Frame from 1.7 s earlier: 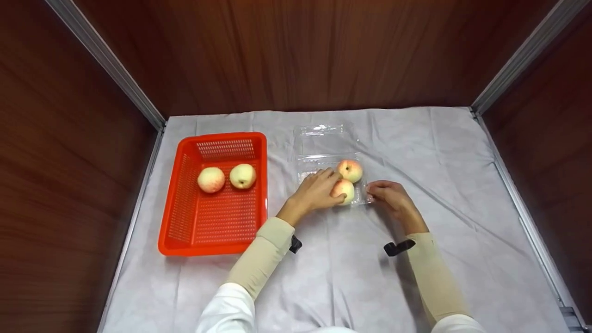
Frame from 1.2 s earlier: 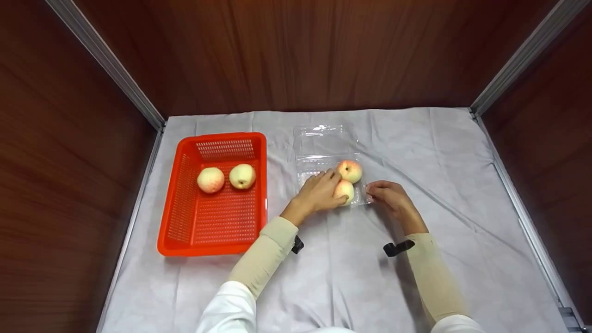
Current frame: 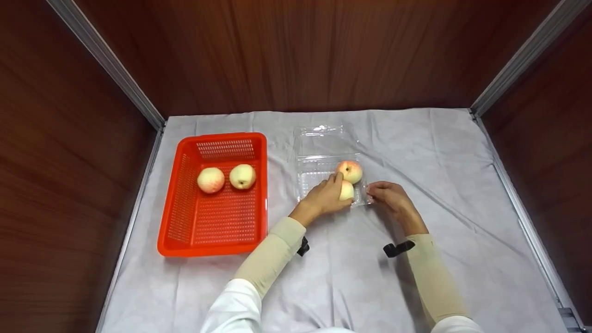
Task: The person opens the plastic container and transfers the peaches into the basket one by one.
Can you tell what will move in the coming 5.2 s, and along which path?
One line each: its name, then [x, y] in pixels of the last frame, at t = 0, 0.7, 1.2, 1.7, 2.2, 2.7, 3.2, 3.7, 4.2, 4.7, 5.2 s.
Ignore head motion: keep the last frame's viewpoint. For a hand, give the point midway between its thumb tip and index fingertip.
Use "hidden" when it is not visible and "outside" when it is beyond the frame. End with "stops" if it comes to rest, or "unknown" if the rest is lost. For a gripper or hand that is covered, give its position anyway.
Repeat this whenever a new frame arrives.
yellow and pink peach: [343, 191] [342, 191] [342, 191] [341, 191] [341, 190] [340, 190] [338, 189] [334, 185] [330, 183] [325, 178] [321, 175]
left hand: [352, 185] [350, 183] [351, 183] [351, 183] [351, 182] [349, 180] [348, 182] [343, 183] [341, 181] [336, 176] [334, 173]

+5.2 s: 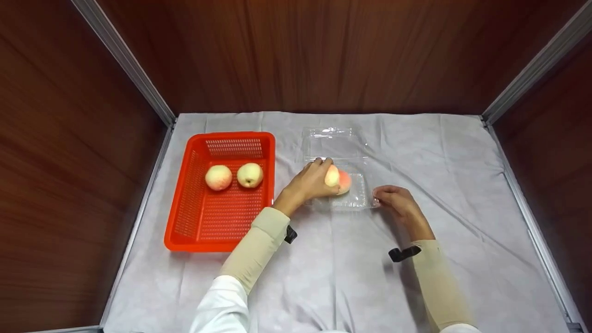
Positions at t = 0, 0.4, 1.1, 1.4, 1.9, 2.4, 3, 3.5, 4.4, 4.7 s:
yellow and pink peach: [328, 177] [326, 175] [324, 172] [322, 170] [317, 167] [311, 163] [303, 161] [298, 158] [288, 153] [284, 152]
left hand: [342, 175] [337, 174] [334, 169] [332, 168] [327, 165] [322, 161] [316, 158] [309, 156] [299, 151] [296, 150]

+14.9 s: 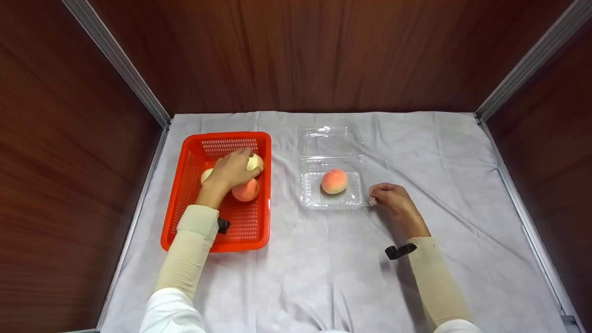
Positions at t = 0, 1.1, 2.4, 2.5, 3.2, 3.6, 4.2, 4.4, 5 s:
left hand: [262, 157] [278, 154] [311, 156] [312, 156] [325, 159] [330, 160] [339, 163] stops

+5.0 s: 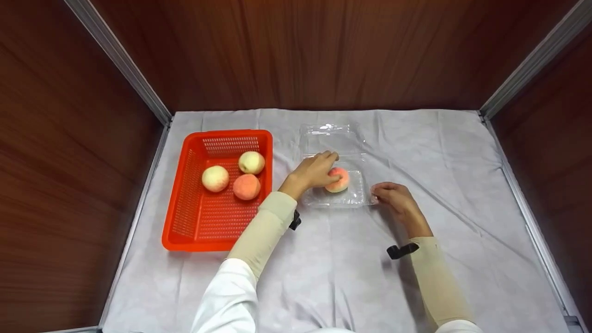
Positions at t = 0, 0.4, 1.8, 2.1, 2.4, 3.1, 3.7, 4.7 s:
left hand: [343, 165] [347, 167] [351, 179] stops

